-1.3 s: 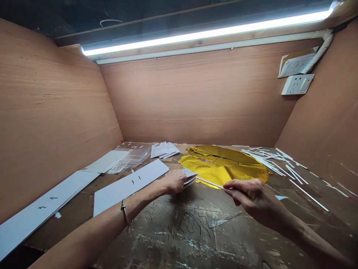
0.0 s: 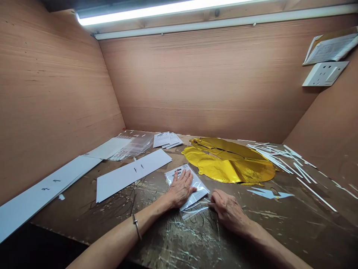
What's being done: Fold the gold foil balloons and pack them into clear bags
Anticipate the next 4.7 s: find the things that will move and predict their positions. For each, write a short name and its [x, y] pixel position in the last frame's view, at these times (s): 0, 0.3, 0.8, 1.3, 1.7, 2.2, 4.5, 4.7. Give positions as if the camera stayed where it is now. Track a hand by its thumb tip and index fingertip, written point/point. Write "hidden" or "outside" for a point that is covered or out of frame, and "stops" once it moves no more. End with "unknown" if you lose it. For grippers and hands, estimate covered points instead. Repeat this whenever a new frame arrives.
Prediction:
white printed card packed in clear bag: [187, 187] [187, 188] [188, 189] [187, 190] [187, 192] [189, 192] [182, 192] [179, 193]
right hand: [213, 201]/[213, 206] [211, 205]/[204, 199] [211, 220]/[208, 223] [208, 209]/[204, 218] [211, 217]/[205, 220] outside unknown

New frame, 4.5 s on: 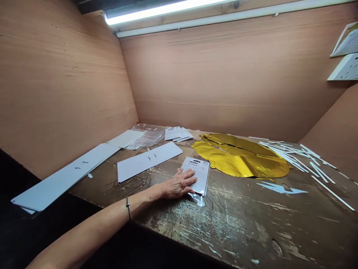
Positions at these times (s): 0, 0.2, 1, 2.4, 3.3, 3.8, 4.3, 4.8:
white printed card packed in clear bag: [195, 176] [194, 176] [196, 176] hidden [173, 131] stops
gold foil balloon: [241, 161] [241, 161] [241, 161] [241, 161] [241, 161] [241, 161] [241, 161] [230, 156]
left hand: [194, 191]/[199, 180] [189, 193]/[194, 179] [190, 186]/[192, 190] unknown

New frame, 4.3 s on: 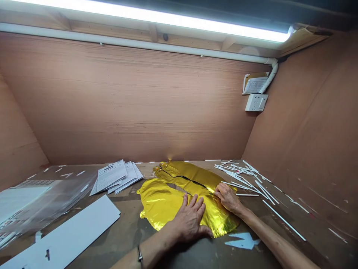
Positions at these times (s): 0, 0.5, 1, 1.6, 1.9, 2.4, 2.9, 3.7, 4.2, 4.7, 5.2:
gold foil balloon: [187, 205] [190, 207] [192, 205] [194, 205] [195, 205] [195, 195] [130, 99] outside [100, 237] [76, 195] hidden
gold foil balloon: hidden hidden hidden hidden hidden hidden hidden [193, 195] [198, 190] [203, 186] [203, 186]
left hand: [214, 235]/[209, 206] [223, 193]/[221, 188] [216, 193]/[219, 196] [216, 190]/[218, 192] [216, 190]/[218, 192] [200, 162]/[199, 166] [87, 40]/[107, 48] [160, 180]/[162, 190] unknown
right hand: [217, 191]/[217, 195] [239, 195]/[235, 191] [234, 189]/[228, 186] [234, 187]/[235, 190] [232, 189]/[234, 186] [233, 190]/[235, 190] [231, 191]/[233, 191] [192, 175]/[193, 173] unknown

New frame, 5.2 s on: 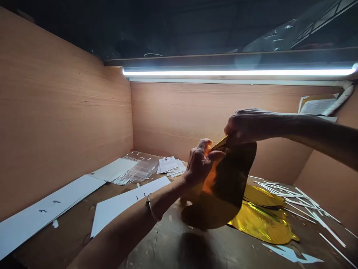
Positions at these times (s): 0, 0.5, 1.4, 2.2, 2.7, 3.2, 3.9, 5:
gold foil balloon: [221, 183] [227, 170] [195, 234] [205, 242] [196, 230] [194, 224] [198, 223] [198, 226]
left hand: [219, 154]/[212, 146] [200, 196]/[202, 198] [156, 180]/[158, 183] outside outside/[195, 230] outside/[201, 229] outside/[198, 228] outside/[198, 230]
right hand: [230, 139]/[236, 139] [239, 119]/[241, 128] outside outside/[232, 263] [207, 227]/[208, 235] [204, 223]/[204, 227] [196, 256]/[191, 238] [211, 248]/[203, 250]

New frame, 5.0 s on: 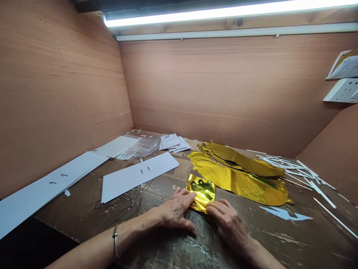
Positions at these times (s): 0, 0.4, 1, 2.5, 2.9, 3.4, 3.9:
gold foil balloon: [201, 194] [202, 189] [206, 190] [199, 218] [197, 206] [195, 209] hidden
white folding card with hang slots: [142, 173] [142, 173] [142, 173] [147, 175] [171, 197] [173, 194] [197, 204]
left hand: [198, 235]/[200, 197] [191, 192]/[193, 192] [197, 198]/[199, 194] [139, 193]/[141, 186] [152, 204]/[164, 201] [152, 173]/[156, 170] [201, 231]/[197, 200]
right hand: [213, 211]/[205, 213] [212, 194]/[211, 199] [212, 193]/[211, 191] [209, 206]/[216, 218] [202, 196]/[209, 203] [201, 200]/[209, 206] [203, 196]/[206, 198]

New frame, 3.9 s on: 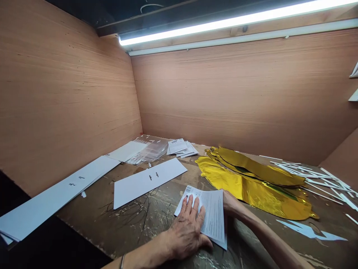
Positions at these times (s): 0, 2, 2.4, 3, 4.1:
white folding card with hang slots: [206, 213] hidden [214, 175] [226, 180] [211, 243]
clear plastic bag: hidden [157, 152] [170, 160] [189, 201] [179, 183]
left hand: [210, 243]/[206, 208] [155, 148]/[153, 147] [171, 160]/[171, 162] [193, 183]/[191, 180] [191, 191]/[190, 199]

